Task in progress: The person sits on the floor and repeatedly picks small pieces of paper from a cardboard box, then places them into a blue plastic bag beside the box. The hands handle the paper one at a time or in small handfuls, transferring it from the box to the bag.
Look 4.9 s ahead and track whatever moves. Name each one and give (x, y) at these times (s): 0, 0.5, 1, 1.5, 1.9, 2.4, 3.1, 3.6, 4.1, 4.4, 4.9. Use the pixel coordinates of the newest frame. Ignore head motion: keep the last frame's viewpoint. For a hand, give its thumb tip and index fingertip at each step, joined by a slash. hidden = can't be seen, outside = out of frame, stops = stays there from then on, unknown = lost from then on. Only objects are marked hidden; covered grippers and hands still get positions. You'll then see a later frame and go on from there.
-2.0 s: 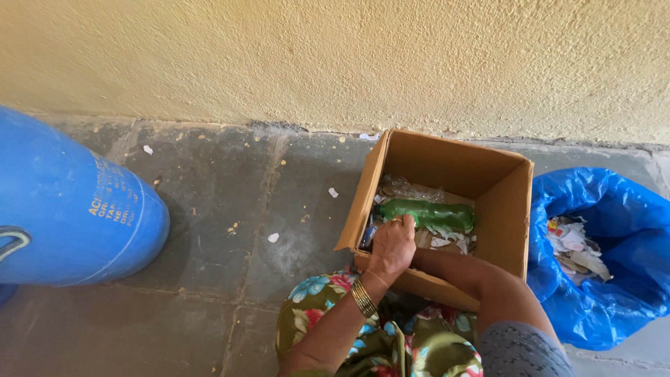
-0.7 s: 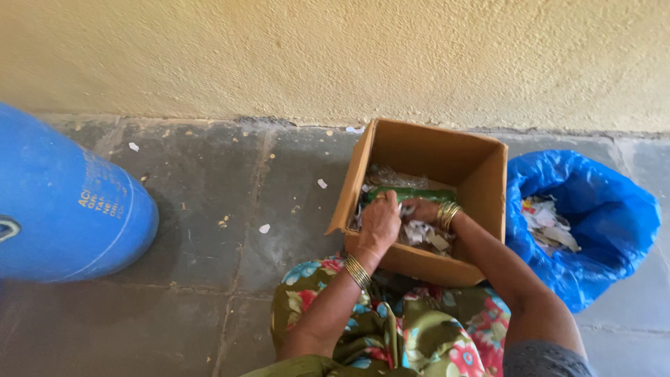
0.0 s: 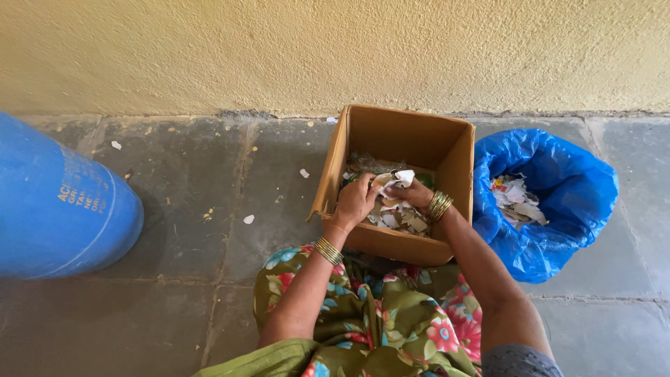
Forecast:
handful of paper scraps: (396, 181) (397, 221) hidden hidden hidden hidden hidden hidden hidden hidden hidden
brown cardboard scrap: (381, 180) (371, 178) (382, 177) (450, 151) hidden hidden hidden hidden hidden hidden hidden
left hand: (379, 186)/(374, 177) (362, 180)/(360, 183) (373, 186)/(370, 187) (376, 192)/(369, 187) (370, 188)/(365, 186) (370, 192)/(366, 184) (369, 197)/(367, 188) (367, 196)/(366, 182) (367, 188)/(365, 169) (387, 191)/(376, 183) (375, 188)/(367, 192)
right hand: (388, 190)/(385, 186) (394, 212)/(382, 188) (393, 179)/(389, 174) (456, 153)/(459, 161) (468, 158)/(474, 157) (387, 224)/(381, 205) (395, 237)/(402, 232) (377, 219)/(382, 225) (397, 188)/(392, 178) stops

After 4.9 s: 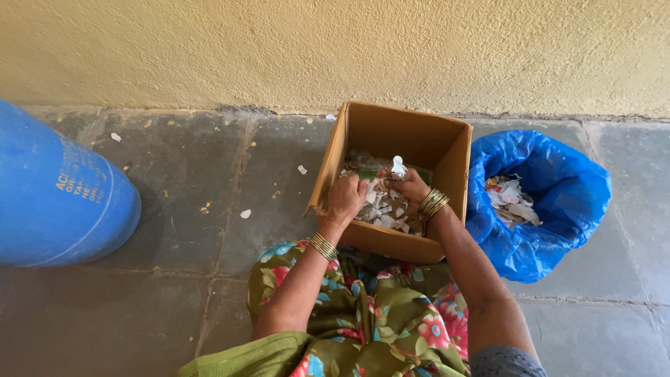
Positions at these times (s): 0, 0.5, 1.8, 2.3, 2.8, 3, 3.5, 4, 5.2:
handful of paper scraps: hidden hidden hidden hidden hidden hidden hidden (387, 188) (368, 183)
left hand: (366, 182)/(359, 186) (379, 185)/(373, 172) (359, 187)/(358, 181) (361, 185)/(358, 180) (362, 186)/(360, 178) (362, 186)/(360, 177) (361, 186)/(358, 180) (366, 182)/(365, 180) (366, 180)/(361, 184)
right hand: (385, 183)/(380, 176) (382, 191)/(373, 181) (492, 149)/(482, 148) (370, 202)/(366, 184) (373, 232)/(376, 228) (375, 233)/(377, 229) (370, 219)/(371, 220) (387, 190)/(380, 187) (374, 178)/(371, 173)

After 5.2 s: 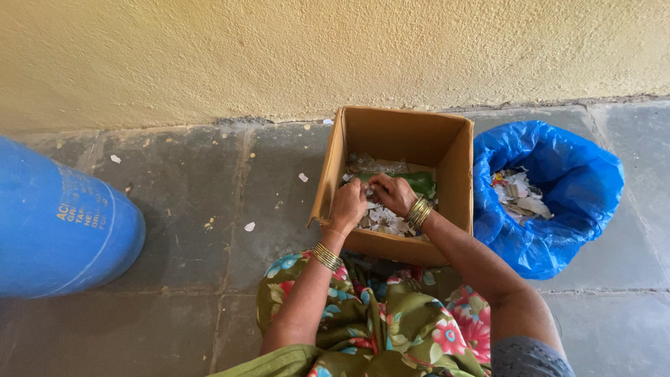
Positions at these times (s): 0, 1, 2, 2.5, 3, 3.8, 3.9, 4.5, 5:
right hand: (374, 186)/(370, 181) (369, 194)/(375, 183) (370, 192)/(371, 184) (375, 189)/(375, 183) (372, 186)/(373, 185) (524, 161)/(527, 152) (492, 157)/(491, 150) (378, 233)/(375, 210) (380, 246)/(376, 231)

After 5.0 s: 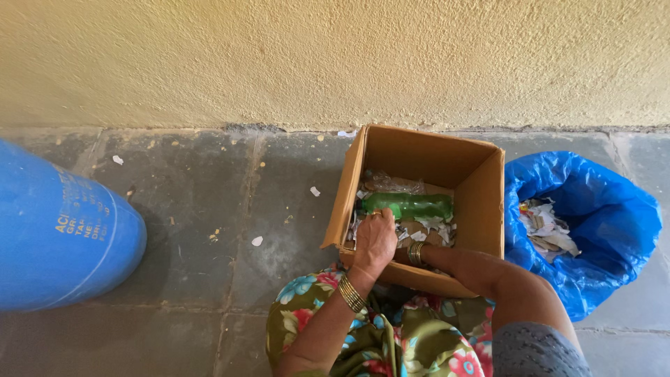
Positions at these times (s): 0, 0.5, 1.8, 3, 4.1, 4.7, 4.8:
handful of paper scraps: hidden hidden (407, 223) (413, 212) (413, 218) (410, 220) (393, 243)
left hand: (385, 226)/(384, 218) (383, 227)/(381, 219) (398, 225)/(391, 224) (380, 219)/(381, 215) (387, 205)/(391, 204) stops
right hand: (394, 267)/(389, 250) (399, 257)/(392, 246) (411, 229)/(407, 218) (418, 223)/(414, 215) (416, 229)/(413, 219) (414, 233)/(409, 223) (413, 250)/(406, 231)

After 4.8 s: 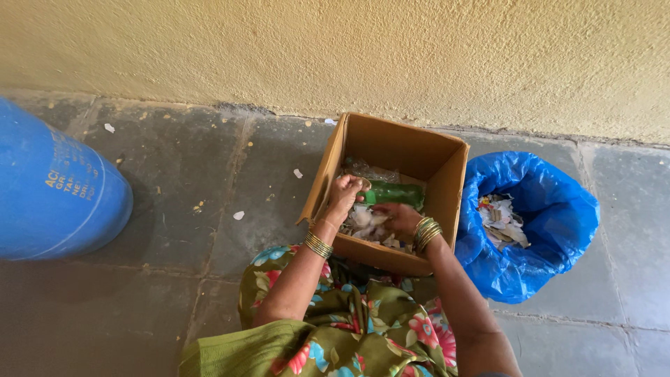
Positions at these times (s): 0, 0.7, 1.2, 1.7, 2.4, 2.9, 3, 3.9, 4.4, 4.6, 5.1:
handful of paper scraps: hidden hidden hidden hidden hidden hidden hidden (380, 204) (367, 223) (367, 223) hidden
left hand: (362, 180)/(364, 182) (366, 185)/(368, 194) (354, 204)/(350, 208) (356, 213)/(347, 210) (356, 211)/(346, 206) (354, 209)/(345, 203) (354, 209)/(345, 204) (368, 196)/(366, 192) (356, 193)/(357, 187) (358, 198)/(360, 186) (361, 198)/(366, 189)
right hand: (380, 225)/(375, 208) (399, 187)/(398, 181) (488, 185)/(489, 183) (370, 206)/(365, 195) (355, 237)/(352, 227) (362, 228)/(359, 221) (359, 226)/(356, 220) (379, 205)/(373, 200) (374, 206)/(368, 179) (367, 203)/(364, 195) (469, 183)/(466, 174)

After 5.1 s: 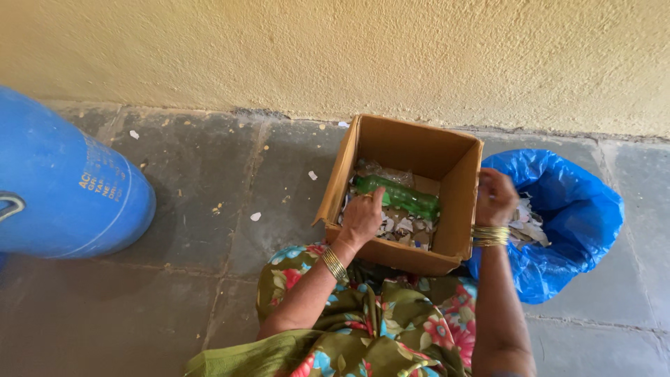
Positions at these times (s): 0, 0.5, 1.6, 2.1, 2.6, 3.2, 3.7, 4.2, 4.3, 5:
handful of paper scraps: hidden hidden hidden hidden hidden (400, 191) (400, 188) (384, 192) (384, 193) (393, 193)
right hand: (487, 182)/(484, 173) (403, 203)/(398, 191) (381, 236)/(380, 227) (384, 233)/(382, 226) (382, 231)/(378, 228) (399, 194)/(396, 186) (400, 191)/(399, 181) (394, 198)/(391, 180) (394, 196)/(391, 183) (401, 185)/(398, 183)

